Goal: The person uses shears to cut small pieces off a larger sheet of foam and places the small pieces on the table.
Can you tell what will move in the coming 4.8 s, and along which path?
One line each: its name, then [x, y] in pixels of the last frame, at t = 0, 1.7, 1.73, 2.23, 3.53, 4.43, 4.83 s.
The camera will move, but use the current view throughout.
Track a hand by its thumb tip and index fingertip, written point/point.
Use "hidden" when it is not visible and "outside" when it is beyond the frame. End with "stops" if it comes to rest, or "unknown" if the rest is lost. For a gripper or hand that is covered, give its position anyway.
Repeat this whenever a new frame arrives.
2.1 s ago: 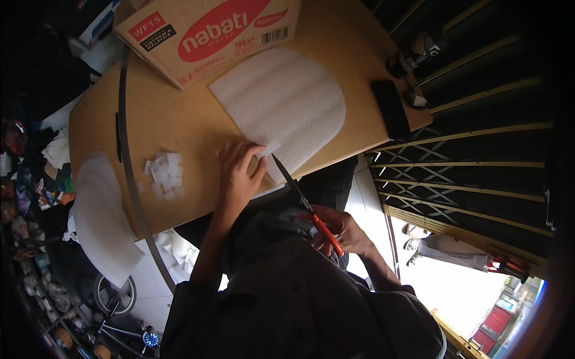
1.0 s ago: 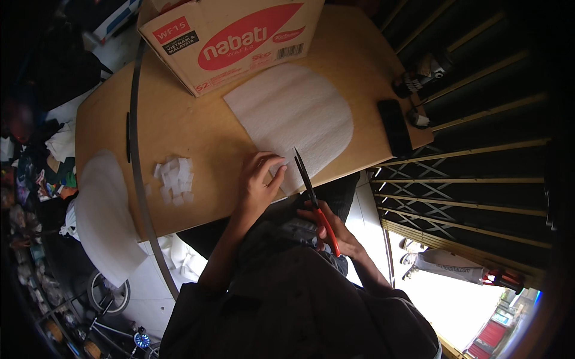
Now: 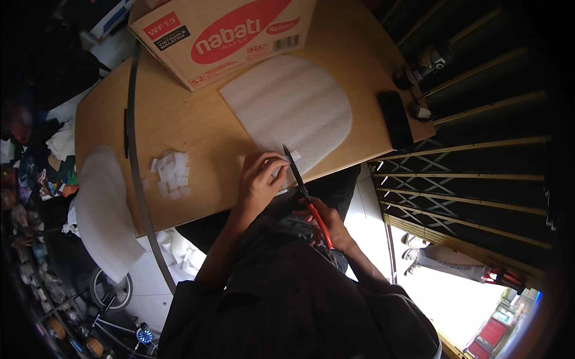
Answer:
red-handled shears: [305, 194] [279, 135] [277, 132] [276, 132] [287, 135] [327, 223] [327, 228]
white foam sheet with a rounded end: [291, 111] [291, 111] [291, 111] [291, 111] [291, 111] [301, 115] [304, 116]
small white foam piece: [292, 158] [183, 156] [184, 156] hidden hidden hidden hidden
left hand: [283, 168]/[283, 164] [178, 162]/[179, 151] [179, 163]/[179, 152] [247, 166]/[248, 158] [278, 178]/[278, 170] [288, 185]/[280, 169] [288, 185]/[282, 170]
right hand: [304, 220]/[303, 201] [287, 152]/[292, 134] [286, 150]/[291, 133] [365, 120]/[372, 108] [304, 160]/[310, 138] [344, 243]/[335, 232] [351, 270]/[334, 236]

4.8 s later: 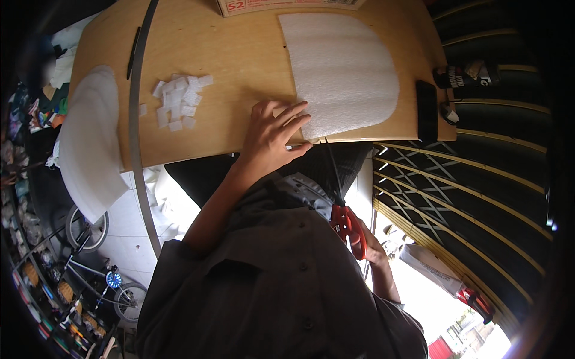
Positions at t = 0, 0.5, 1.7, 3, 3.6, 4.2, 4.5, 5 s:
red-handled shears: [339, 197] [328, 181] [328, 178] [326, 161] [336, 173] [316, 173] [313, 168] [313, 166]
white foam sheet with a rounded end: [341, 74] [341, 75] [338, 71] [333, 71] [321, 78] stops
left hand: [307, 141]/[305, 123] [306, 140]/[306, 131] [303, 127]/[300, 122] [296, 122]/[296, 117] [246, 113]/[250, 110] [277, 141]/[276, 137] [284, 146]/[283, 142] [284, 147]/[281, 135]
right hand: [354, 248]/[338, 207] [330, 200]/[320, 204] [335, 202]/[319, 205] [323, 181]/[325, 187] [347, 191]/[325, 199] [328, 189]/[313, 204] [319, 188]/[312, 198] [308, 181]/[311, 191]

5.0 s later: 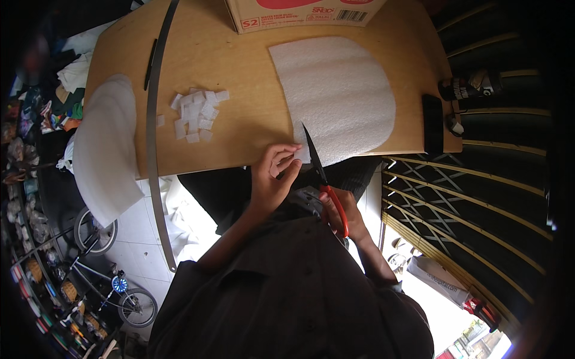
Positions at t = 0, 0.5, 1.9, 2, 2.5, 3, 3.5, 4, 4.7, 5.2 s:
red-handled shears: [323, 180] [337, 201] [341, 160] [339, 161] [331, 142] [336, 132] [350, 118] [345, 113] stops
white foam sheet with a rounded end: [335, 97] [334, 95] [347, 124] [346, 126] [346, 122] [356, 111] stops
white foam strip: [301, 146] [280, 128] [284, 111] [285, 110] [287, 111] [289, 116] stops
left hand: [297, 161]/[293, 150] [278, 141]/[278, 120] [291, 116]/[288, 100] [292, 115]/[288, 100] [294, 116]/[291, 102] [294, 120]/[297, 108] [302, 121]/[304, 110] stops
right hand: [319, 194]/[321, 204] [336, 229]/[333, 215] [354, 175]/[339, 191] [351, 173]/[340, 191] [347, 143]/[336, 174] [340, 140]/[340, 166] [345, 139]/[363, 130] [424, 135]/[431, 129] [433, 139]/[443, 129] [440, 150]/[447, 136]

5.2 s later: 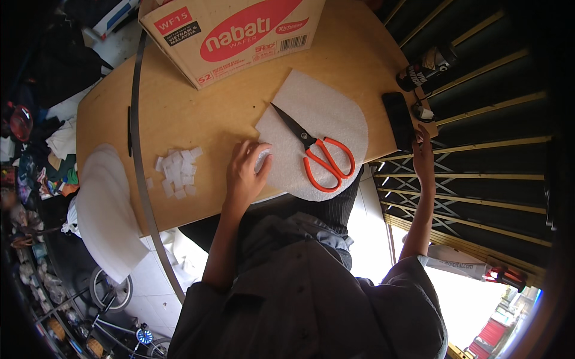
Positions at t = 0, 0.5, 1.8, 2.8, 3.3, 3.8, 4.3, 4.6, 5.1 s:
white foam strip: [262, 158] [260, 158] [259, 158] [259, 158] [258, 158] [257, 159] [274, 165] [280, 171] [286, 176]
left hand: [269, 157]/[268, 147] [269, 155]/[267, 147] [267, 156]/[267, 147] [267, 155]/[266, 147] [267, 155]/[267, 147] [268, 155]/[266, 147] [275, 163]/[275, 152] [282, 167]/[282, 163] [288, 173]/[290, 171]
right hand: [416, 141]/[419, 125] [415, 137]/[417, 122] [412, 139]/[413, 119] [412, 131]/[413, 114] [400, 107]/[399, 92] [411, 121]/[409, 113] [351, 154]/[346, 148] [410, 126]/[408, 114] [414, 134]/[411, 122]

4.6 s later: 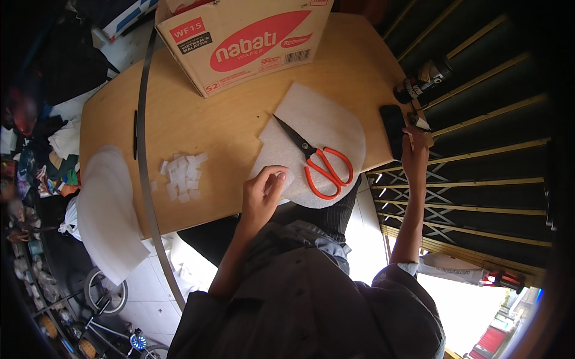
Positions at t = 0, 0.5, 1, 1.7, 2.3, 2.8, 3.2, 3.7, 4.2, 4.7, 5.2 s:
red-handled shears: [308, 150] [308, 150] [308, 150] [308, 150] [308, 150] [308, 150] [308, 150] [308, 150] [308, 150] [302, 156] [294, 200]
white foam strip: [281, 179] [287, 184] [328, 157] [315, 154] [296, 156] [284, 152] [282, 165] [269, 175] [266, 170] [258, 173] [232, 177]
left hand: [284, 175]/[284, 172] [289, 181]/[291, 179] [325, 155]/[330, 145] [310, 144]/[314, 154] [293, 159]/[297, 161] [279, 152]/[283, 150] [276, 166]/[281, 156] [262, 175]/[266, 168] [264, 176]/[261, 163] [258, 186]/[247, 172] [233, 190]/[220, 179]
right hand: [406, 138]/[405, 125] [410, 145]/[408, 134] [402, 139]/[403, 127] [406, 142]/[408, 131] [324, 171]/[319, 161] [328, 175]/[335, 153] [320, 168]/[327, 149] [396, 144]/[408, 130] [327, 171]/[333, 153] [312, 173]/[320, 162] [310, 243]/[300, 204]

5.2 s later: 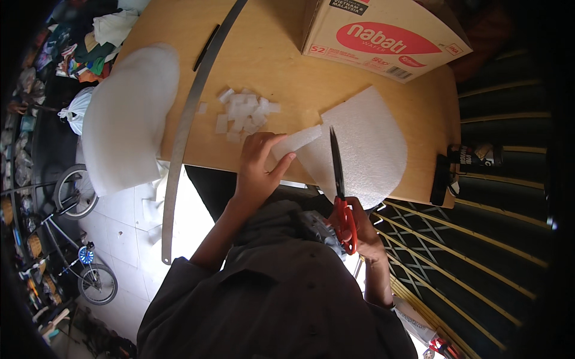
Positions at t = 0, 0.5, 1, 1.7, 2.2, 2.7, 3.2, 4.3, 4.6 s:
red-handled shears: [341, 193] [308, 192] [293, 191] [274, 181] [277, 191] [282, 188] [283, 185] [278, 186] [276, 185]
white foam strip: [296, 142] [260, 144] [261, 153] [236, 146] [237, 146] [243, 152] [247, 145] [249, 145] [244, 141]
left hand: [290, 155]/[284, 137] [258, 157]/[248, 141] [262, 166]/[252, 148] [243, 157]/[233, 140] [246, 158]/[232, 138] [254, 164]/[239, 145] [246, 153]/[244, 140] [246, 146]/[244, 141] [241, 145]/[237, 139]
right hand: [342, 240]/[338, 199] [310, 234]/[310, 208] [294, 217]/[293, 203] [275, 203]/[275, 200] [276, 215]/[277, 206] [281, 225]/[283, 203] [282, 221]/[285, 201] [277, 211]/[276, 201] [272, 212]/[276, 199]

